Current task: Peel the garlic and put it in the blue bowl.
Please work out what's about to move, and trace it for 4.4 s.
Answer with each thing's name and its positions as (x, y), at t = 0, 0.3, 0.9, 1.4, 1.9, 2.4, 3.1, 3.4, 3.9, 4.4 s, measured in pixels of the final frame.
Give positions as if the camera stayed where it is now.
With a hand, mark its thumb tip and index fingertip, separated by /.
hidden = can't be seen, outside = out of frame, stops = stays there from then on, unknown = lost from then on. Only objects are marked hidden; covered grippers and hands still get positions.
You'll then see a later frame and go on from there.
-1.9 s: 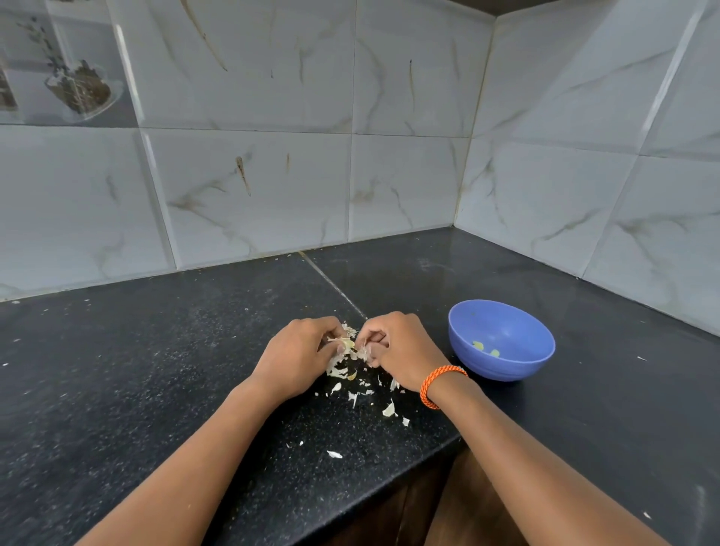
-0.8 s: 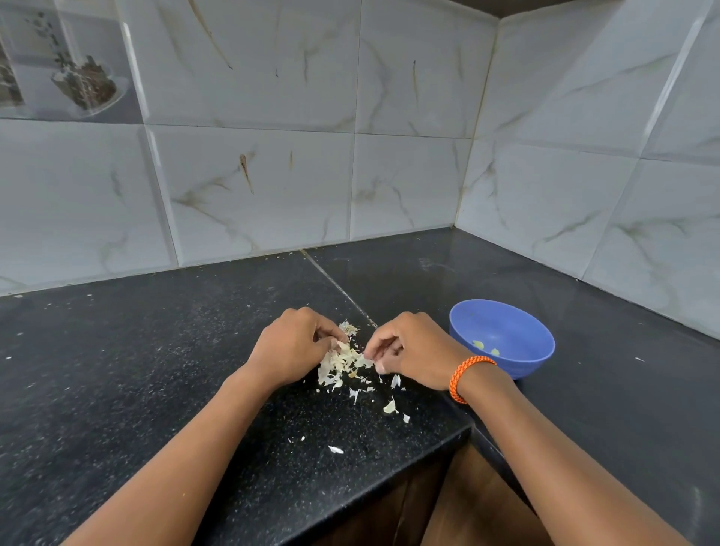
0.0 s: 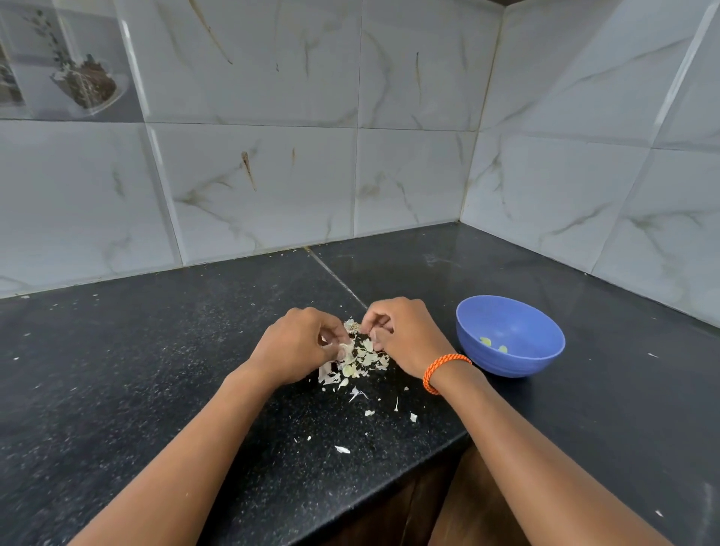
pile of garlic pieces and papery skins: (354, 360) (350, 362) (335, 367) (342, 361) (341, 358) (341, 358) (339, 360) (330, 362) (342, 358) (358, 352)
left hand: (344, 351)/(346, 343) (339, 339)/(345, 339) (328, 351)/(335, 352) (337, 338)/(339, 339) (319, 316)/(328, 318) (319, 321)/(331, 316) (327, 340)/(340, 339) (312, 335)/(334, 335) (331, 367)/(336, 344) (356, 351)/(351, 341)
right hand: (381, 329)/(368, 336) (368, 342)/(360, 340) (356, 352)/(345, 353) (377, 343)/(371, 334) (384, 346)/(368, 348) (383, 342)/(376, 346) (358, 342)/(355, 338) (324, 359)/(333, 339) (346, 352)/(338, 342) (360, 341)/(353, 334)

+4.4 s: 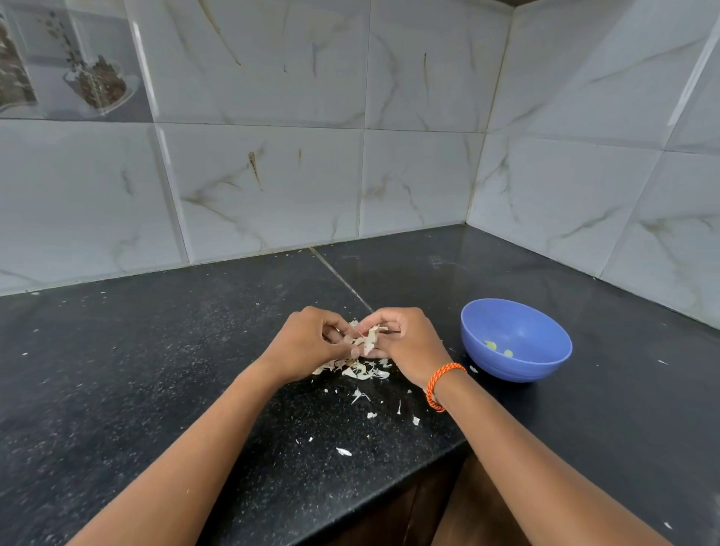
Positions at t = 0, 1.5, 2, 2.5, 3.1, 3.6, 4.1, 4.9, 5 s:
small garlic clove: hidden hidden hidden hidden hidden (401, 359) (404, 359) (392, 344) (392, 344)
left hand: (359, 352)/(354, 342) (363, 352)/(353, 352) (360, 332)/(358, 341) (360, 336)/(363, 338) (393, 362)/(407, 352) (361, 343)/(370, 340) (367, 329)/(373, 330) (392, 343)/(391, 342) (392, 342)/(388, 343)
right hand: (363, 342)/(357, 335) (396, 328)/(374, 334) (362, 337)/(361, 329) (392, 339)/(379, 338) (416, 343)/(405, 342) (403, 356)/(396, 355) (406, 352)/(399, 356) (396, 345)/(396, 338) (394, 344)/(395, 342)

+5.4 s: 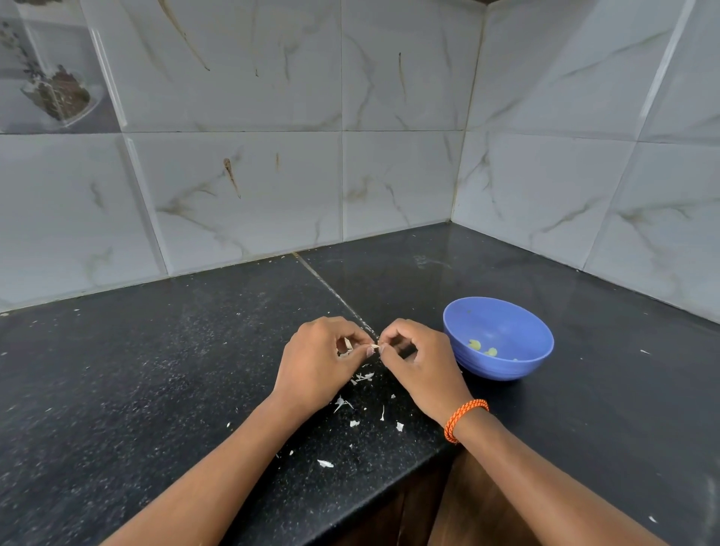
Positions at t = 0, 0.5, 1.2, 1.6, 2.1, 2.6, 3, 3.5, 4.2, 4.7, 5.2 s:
left hand: (371, 346)/(370, 349) (374, 350)/(377, 350) (374, 338)/(378, 346) (359, 329)/(360, 333) (360, 336)/(360, 338) (370, 347)/(367, 344) (350, 337)/(354, 336) (344, 334)/(353, 331) (343, 339)/(355, 338) (363, 358)/(362, 352) (364, 343)/(355, 349)
right hand: (385, 347)/(383, 352) (379, 352)/(385, 356) (380, 340)/(383, 353) (389, 339)/(378, 353) (366, 355)/(379, 359) (379, 345)/(372, 339) (384, 347)/(370, 350) (382, 337)/(365, 329) (390, 352)/(361, 334) (378, 344)/(375, 322) (385, 337)/(374, 313)

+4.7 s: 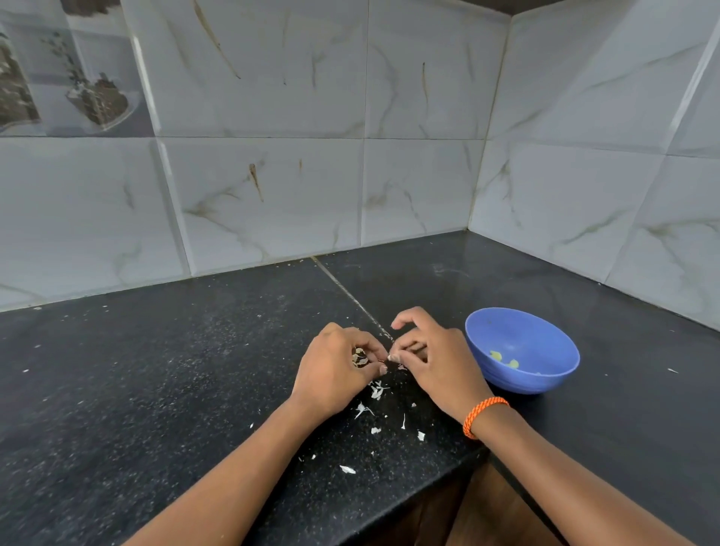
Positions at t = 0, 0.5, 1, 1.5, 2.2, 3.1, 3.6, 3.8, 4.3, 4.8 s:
left hand: (383, 364)/(383, 359) (385, 350)/(377, 355) (385, 345)/(384, 350) (385, 348)/(386, 348) (382, 346)/(384, 350) (390, 347)/(387, 346) (383, 346)/(382, 352) (386, 345)/(384, 349) (384, 338)/(381, 340) (387, 337)/(383, 345)
right hand: (399, 351)/(398, 330) (407, 344)/(397, 320) (398, 351)/(392, 326) (395, 349)/(392, 324) (391, 352)/(385, 341) (393, 346)/(391, 336) (393, 349)/(392, 336) (391, 346)/(410, 330) (395, 344)/(385, 333) (392, 341)/(396, 341)

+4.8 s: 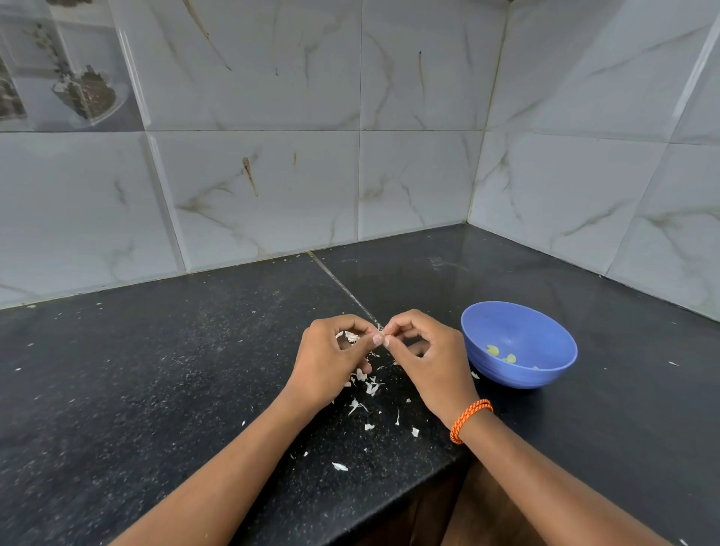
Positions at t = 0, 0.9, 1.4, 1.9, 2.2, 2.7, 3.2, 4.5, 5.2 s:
small garlic clove: (381, 334) (380, 337) (380, 334) (379, 332) (383, 349) (387, 339) (391, 329) (380, 345) (385, 348)
left hand: (381, 332)/(377, 340) (380, 334)/(378, 344) (381, 332)/(377, 342) (372, 328)/(376, 340) (364, 334)/(376, 334) (361, 341)/(368, 335) (364, 336)/(373, 333) (383, 346)/(378, 346) (380, 345)/(383, 346)
right hand: (386, 336)/(389, 337) (384, 342)/(381, 340) (389, 338)/(381, 336) (388, 339)/(381, 335) (386, 347)/(379, 348) (381, 355)/(382, 363) (397, 320)/(392, 330) (381, 344)/(385, 346) (388, 349)/(393, 354)

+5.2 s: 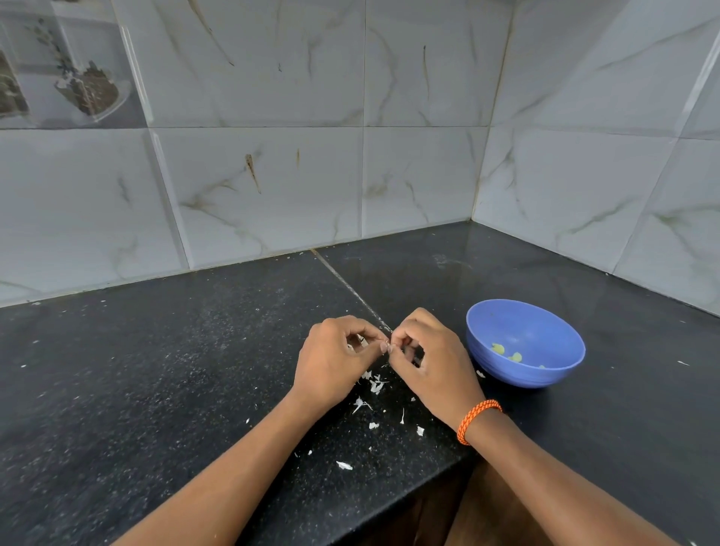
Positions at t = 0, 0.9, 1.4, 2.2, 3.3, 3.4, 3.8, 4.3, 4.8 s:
small garlic clove: (389, 347) (387, 339) (386, 338) (388, 337) (390, 337) (390, 337) (390, 336) stops
left hand: (385, 343)/(388, 344) (375, 334)/(384, 338) (382, 336)/(384, 336) (383, 337)/(390, 330) (385, 339)/(387, 337) (385, 339)/(387, 337) (384, 339)/(388, 338) (382, 332)/(390, 336) (378, 326)/(381, 330)
right hand: (392, 347)/(398, 352) (392, 344)/(385, 329) (389, 342)/(392, 327) (389, 340)/(392, 318) (390, 340)/(400, 330) (392, 341)/(402, 332) (392, 337)/(413, 331) (390, 335)/(420, 329) (399, 326)/(401, 313)

